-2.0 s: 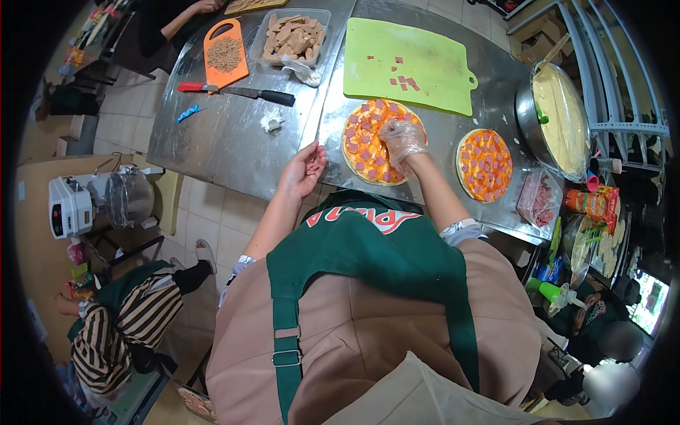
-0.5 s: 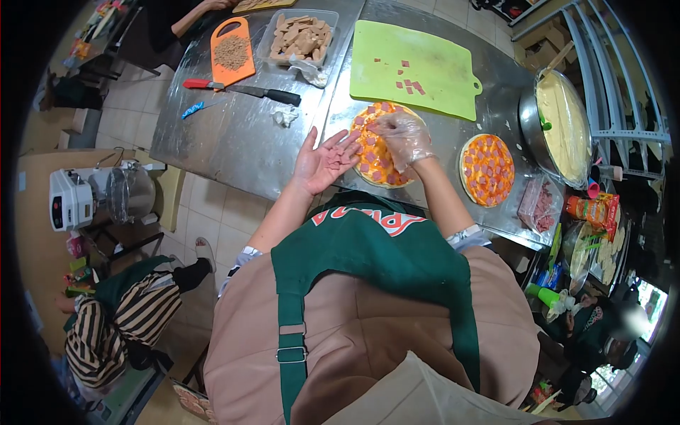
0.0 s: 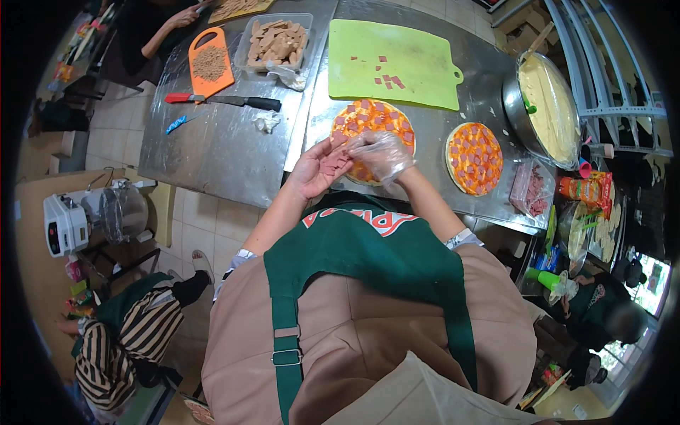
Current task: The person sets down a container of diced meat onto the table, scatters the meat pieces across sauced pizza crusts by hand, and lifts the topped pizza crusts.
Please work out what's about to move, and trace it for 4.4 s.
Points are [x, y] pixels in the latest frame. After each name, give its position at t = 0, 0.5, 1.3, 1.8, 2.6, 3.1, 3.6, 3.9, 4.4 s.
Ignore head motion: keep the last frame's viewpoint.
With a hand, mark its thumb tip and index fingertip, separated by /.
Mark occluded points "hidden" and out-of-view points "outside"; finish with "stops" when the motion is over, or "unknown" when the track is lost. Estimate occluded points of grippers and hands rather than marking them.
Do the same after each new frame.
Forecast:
handful of diced pink meat: [330, 166] [319, 167] [311, 166] [310, 167] [308, 169] [318, 163] [326, 169] [325, 185] [314, 181]
left hand: [325, 139]/[347, 140] [316, 148]/[331, 143] [308, 146]/[323, 141] [307, 147]/[322, 142] [304, 149]/[318, 144] [296, 137]/[328, 135] [307, 137]/[346, 139] [329, 165]/[339, 161] [316, 160]/[325, 156]
right hand: [353, 151]/[351, 148] [390, 151]/[390, 146] [396, 137]/[398, 138] [379, 154]/[387, 152] [366, 150]/[373, 147] [369, 136]/[368, 133] [339, 166]/[338, 162] [349, 164]/[350, 165] [373, 144]/[376, 142]

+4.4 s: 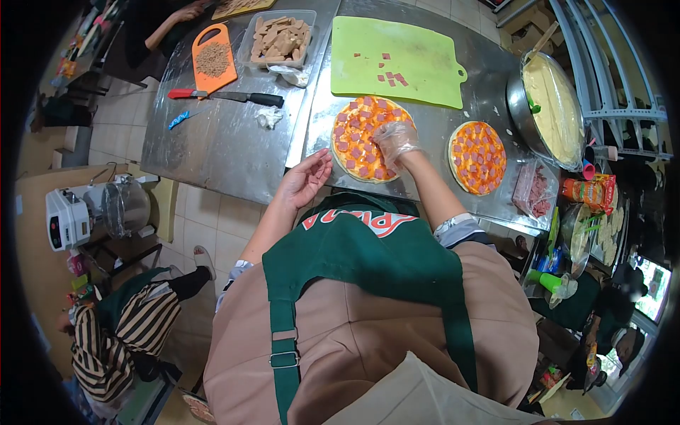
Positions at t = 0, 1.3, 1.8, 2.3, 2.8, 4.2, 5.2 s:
pizza crust topped with sauce and diced meat: [373, 139] [373, 139] [373, 139] [373, 139] [373, 139] [353, 135] [357, 178]
handful of diced pink meat: [314, 177] [298, 167] [340, 77] [368, 65] stops
left hand: [316, 156]/[326, 152] [292, 148]/[303, 145] [332, 56]/[349, 63] [373, 29]/[365, 29] [319, 102]/[326, 113] [345, 129]/[370, 129] [347, 176]/[361, 166]
right hand: [375, 141]/[378, 139] [420, 86]/[421, 76] [441, 167]/[439, 160] [430, 175]/[428, 171] [426, 156]/[417, 158] [502, 199]/[497, 200] [498, 175]/[490, 165]

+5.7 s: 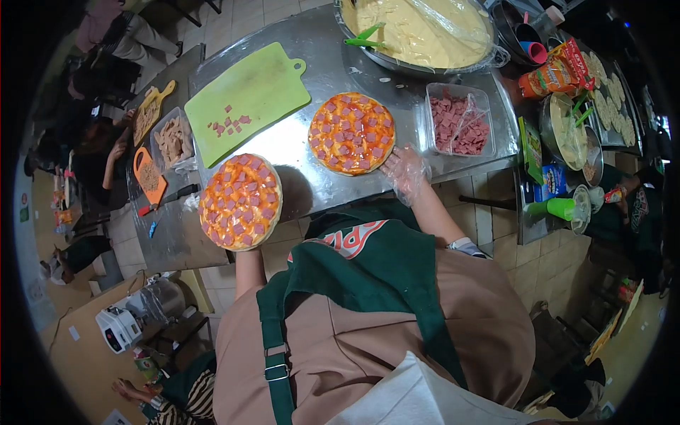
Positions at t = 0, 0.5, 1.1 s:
pizza crust topped with sauce and diced meat: [240, 202] [243, 181] [243, 181]
left hand: [225, 209]/[238, 196] [207, 220]/[211, 216] [305, 101]/[307, 119]
right hand: [406, 145]/[386, 145] [411, 137]/[392, 142] [408, 132]/[386, 130]

